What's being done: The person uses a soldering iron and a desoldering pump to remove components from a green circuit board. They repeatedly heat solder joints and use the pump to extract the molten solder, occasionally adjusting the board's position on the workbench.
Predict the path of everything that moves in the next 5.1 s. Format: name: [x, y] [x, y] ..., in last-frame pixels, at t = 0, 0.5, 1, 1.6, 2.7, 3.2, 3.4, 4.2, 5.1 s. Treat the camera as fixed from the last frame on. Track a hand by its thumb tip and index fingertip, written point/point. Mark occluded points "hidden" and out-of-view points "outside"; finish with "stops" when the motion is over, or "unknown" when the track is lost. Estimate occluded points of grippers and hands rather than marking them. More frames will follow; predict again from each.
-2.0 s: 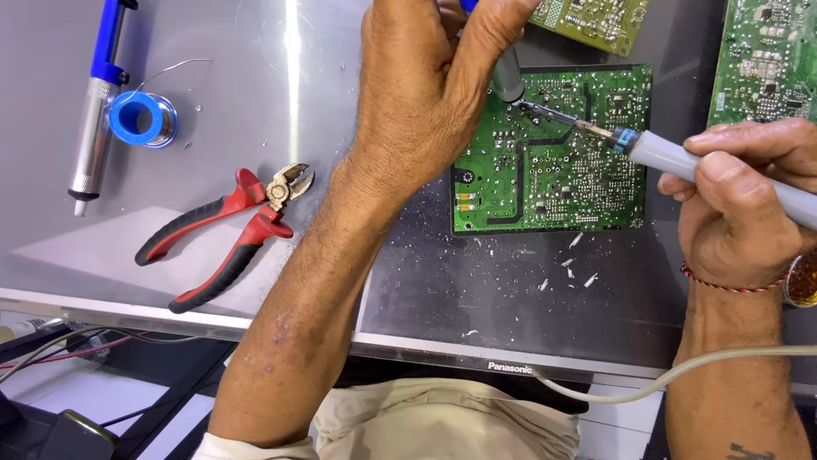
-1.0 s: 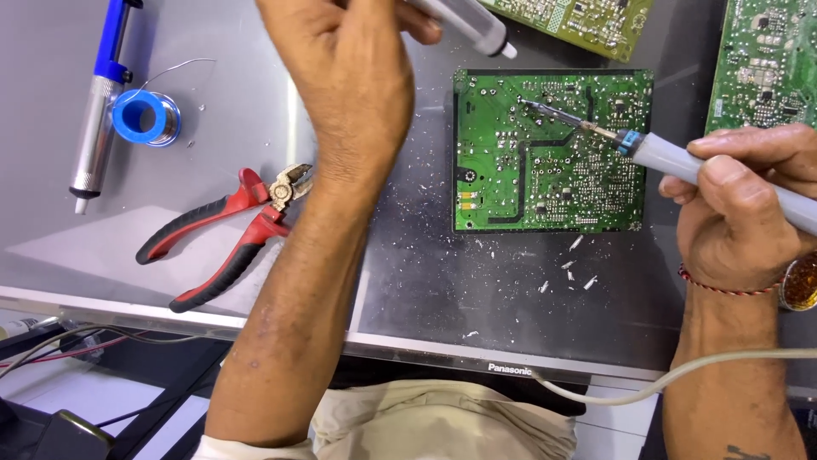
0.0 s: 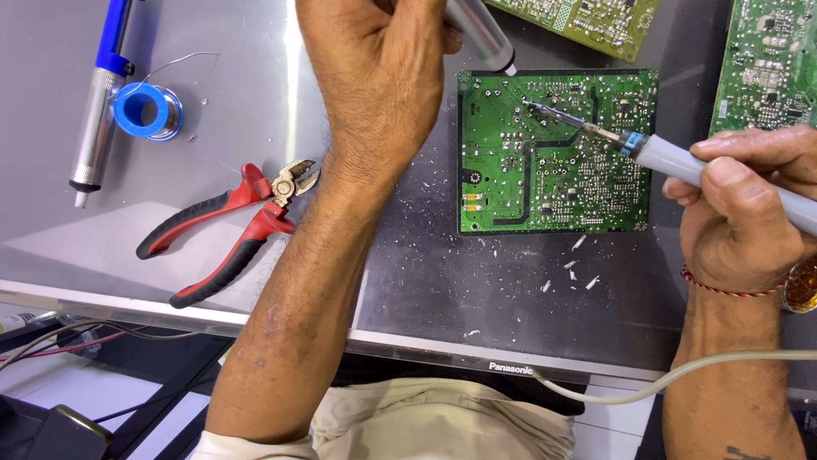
blue and silver desoldering pump: [460, 8] [421, 15] [344, 38] hidden [504, 27] outside [461, 5] [479, 22] [475, 15]
left hand: outside/[442, 32] outside outside unknown

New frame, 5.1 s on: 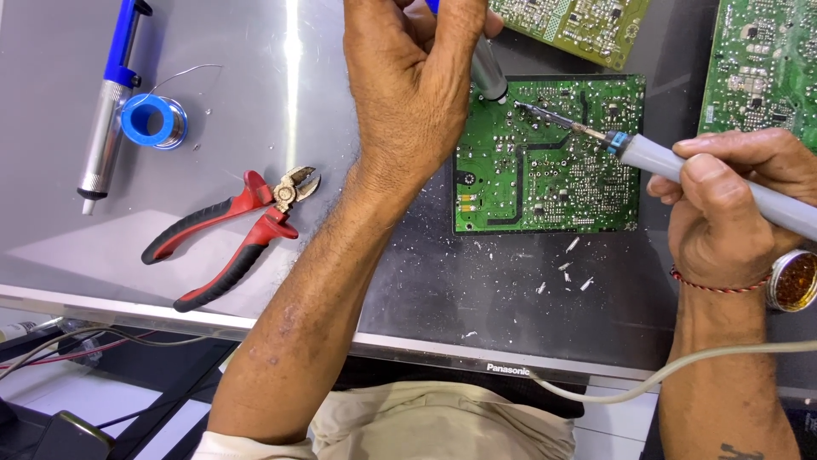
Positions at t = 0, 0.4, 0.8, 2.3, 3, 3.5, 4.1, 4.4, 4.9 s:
blue and silver desoldering pump: [465, 32] [461, 28] [461, 31] [458, 32] [443, 30] [448, 11] [458, 71] [454, 35] [457, 7]
left hand: outside outside outside outside outside/[466, 33] outside [456, 10]/[439, 70] outside outside
right hand: [699, 162]/[691, 154] [701, 158]/[694, 155] [696, 161]/[693, 158] [699, 160]/[695, 158] [698, 150]/[687, 136] [693, 158]/[685, 144] [702, 154]/[692, 146] [696, 153]/[689, 142] [696, 158]/[689, 139]

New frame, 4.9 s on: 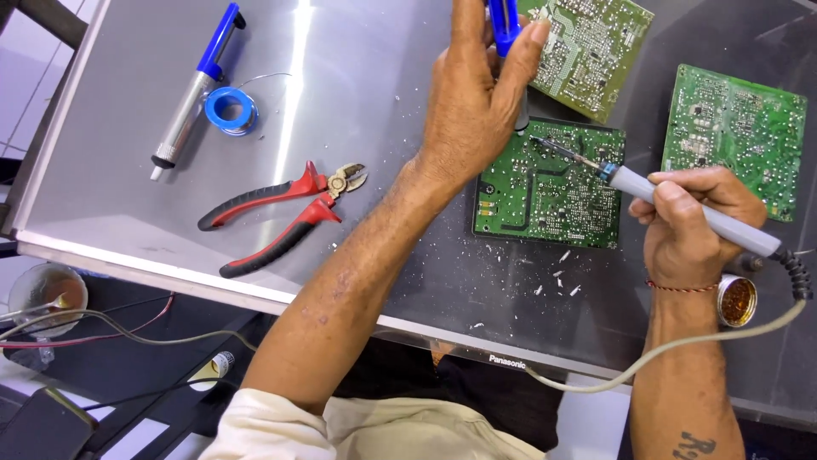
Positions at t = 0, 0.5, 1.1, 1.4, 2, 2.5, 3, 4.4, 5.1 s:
grey soldering iron: [646, 190] [653, 190] [666, 193] [682, 192] [697, 161] [697, 159] [687, 157] [682, 136] [641, 172]
blue and silver desoldering pump: [511, 56] [516, 48] [528, 62] [521, 52] [518, 47] [510, 41] [471, 62] [473, 37] [499, 41]
green circuit board with black lines: [550, 181] [550, 181] [550, 181] [550, 181] [550, 181] [550, 181] [550, 181] [532, 172] [545, 163]
left hand: [539, 38]/outside [542, 34]/[521, 9] [559, 47]/[533, 1] [551, 36]/outside [547, 30]/outside [530, 22]/outside [497, 24]/[476, 14] [503, 14]/outside [527, 22]/outside
right hand: [663, 188]/[657, 176] [667, 185]/[659, 178] [685, 187]/[671, 181] [700, 185]/[694, 179] [728, 164]/[707, 155] [733, 158]/[713, 158] [727, 156]/[708, 159] [701, 145]/[693, 131] [657, 155]/[657, 167]

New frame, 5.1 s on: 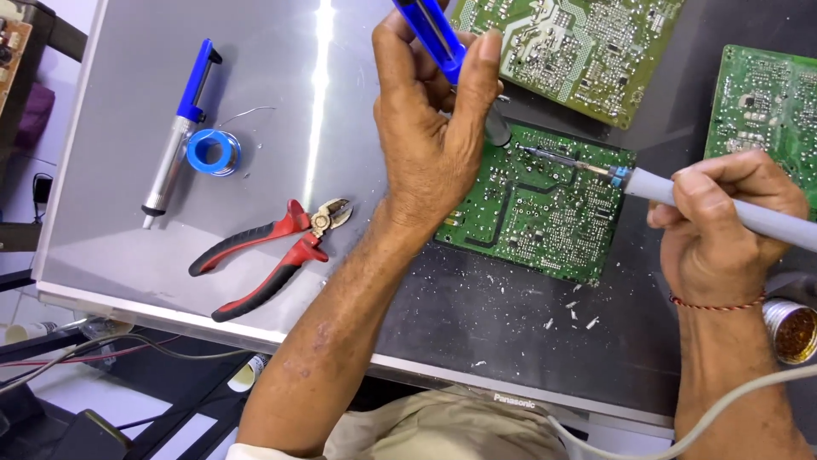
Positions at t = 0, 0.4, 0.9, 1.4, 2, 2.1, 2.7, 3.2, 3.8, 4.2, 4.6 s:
grey soldering iron: [666, 192] [662, 191] [661, 192] [657, 197] [658, 195] [657, 194] [657, 193] [658, 194] [654, 204] [651, 198] [656, 209]
blue and silver desoldering pump: [462, 74] [461, 78] [460, 77] [462, 79] [454, 78] [456, 76] [459, 78] [458, 79] [460, 79] [458, 73] [425, 50]
left hand: [491, 52]/[449, 18] [491, 52]/[450, 22] [490, 53]/[448, 23] [491, 55]/[452, 36] [482, 51]/[447, 33] [484, 51]/[449, 29] [484, 51]/[441, 4] [483, 51]/[442, 4] [484, 52]/outside [483, 49]/[443, 5] [429, 12]/outside
right hand: [687, 172]/[688, 186] [678, 173]/[682, 188] [676, 175]/[680, 187] [670, 185]/[681, 187] [672, 180]/[676, 189] [672, 182]/[678, 191] [672, 179]/[676, 189] [672, 182]/[676, 188] [665, 189]/[676, 199] [664, 181]/[675, 191] [666, 189]/[675, 196]

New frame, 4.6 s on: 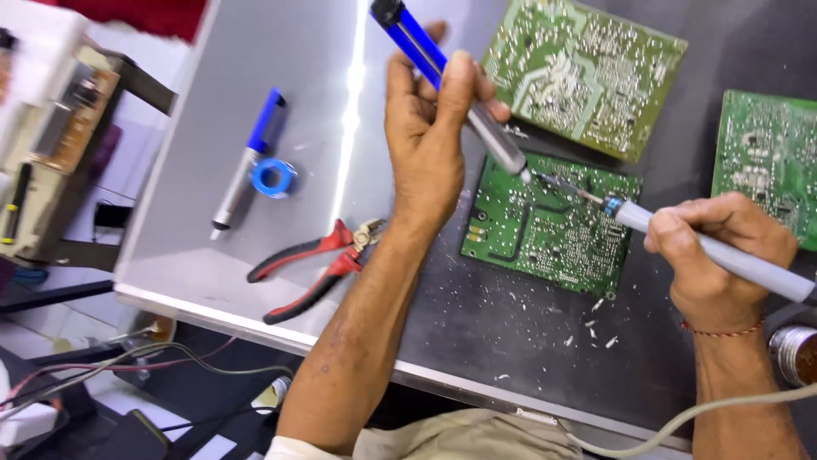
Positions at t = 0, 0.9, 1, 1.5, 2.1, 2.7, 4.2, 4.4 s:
grey soldering iron: [656, 226] [650, 220] [650, 218] [650, 218] [651, 220] [652, 219] [715, 36] [672, 46]
blue and silver desoldering pump: [453, 92] [398, 113] [399, 107] [493, 88] [486, 107] [484, 104] [623, 135] [615, 115]
left hand: [457, 64]/[449, 30] [374, 64]/[371, 47] [376, 59]/[378, 39] [476, 58]/[459, 53] [500, 85]/[465, 57] [483, 82]/[457, 66] [595, 180]/[618, 183] [587, 160]/[625, 130]
right hand: [663, 208]/[672, 215] [661, 201]/[659, 206] [659, 203]/[657, 207] [657, 205]/[658, 207] [665, 210]/[678, 212] [667, 209]/[679, 212] [708, 33]/outside [666, 68]/[642, 25]

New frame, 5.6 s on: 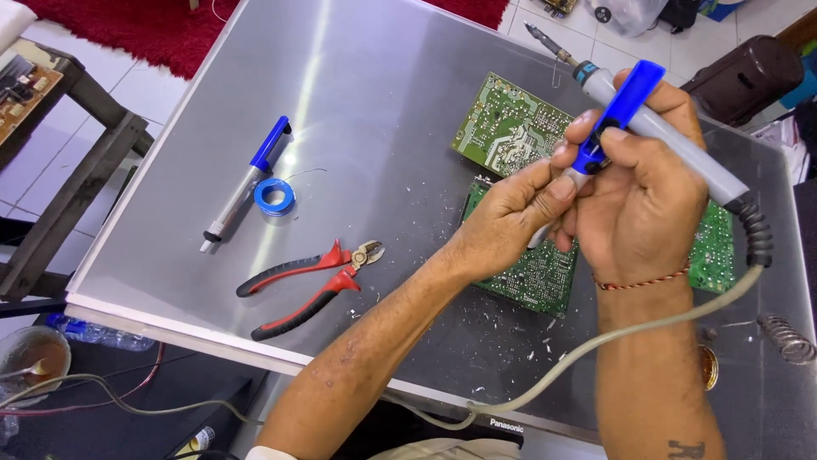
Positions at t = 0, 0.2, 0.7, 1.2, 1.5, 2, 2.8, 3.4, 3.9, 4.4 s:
grey soldering iron: [632, 115] [683, 123] [630, 243] [616, 237] [621, 240] [616, 265] [644, 356] [678, 254] [623, 255] [619, 253]
blue and silver desoldering pump: [588, 161] [583, 156] [503, 143] [513, 147] [516, 150] [503, 139] [501, 141] [484, 142] [506, 125] [490, 143]
left hand: [572, 185]/[579, 204] [569, 183]/[583, 193] [521, 148]/[525, 150] [533, 156]/[533, 157] [538, 159]/[537, 159] [519, 144]/[524, 148] [519, 146]/[515, 146] [508, 150]/[498, 131] [505, 99]/[522, 119] [498, 123]/[496, 103]
right hand: [613, 132]/[621, 93] [681, 123]/[679, 106] [561, 249]/[619, 238] [562, 241]/[604, 230] [566, 242]/[608, 232] [571, 261]/[605, 248] [608, 356]/[629, 346] [686, 248]/[668, 239] [624, 245]/[614, 237] [625, 249]/[615, 240]

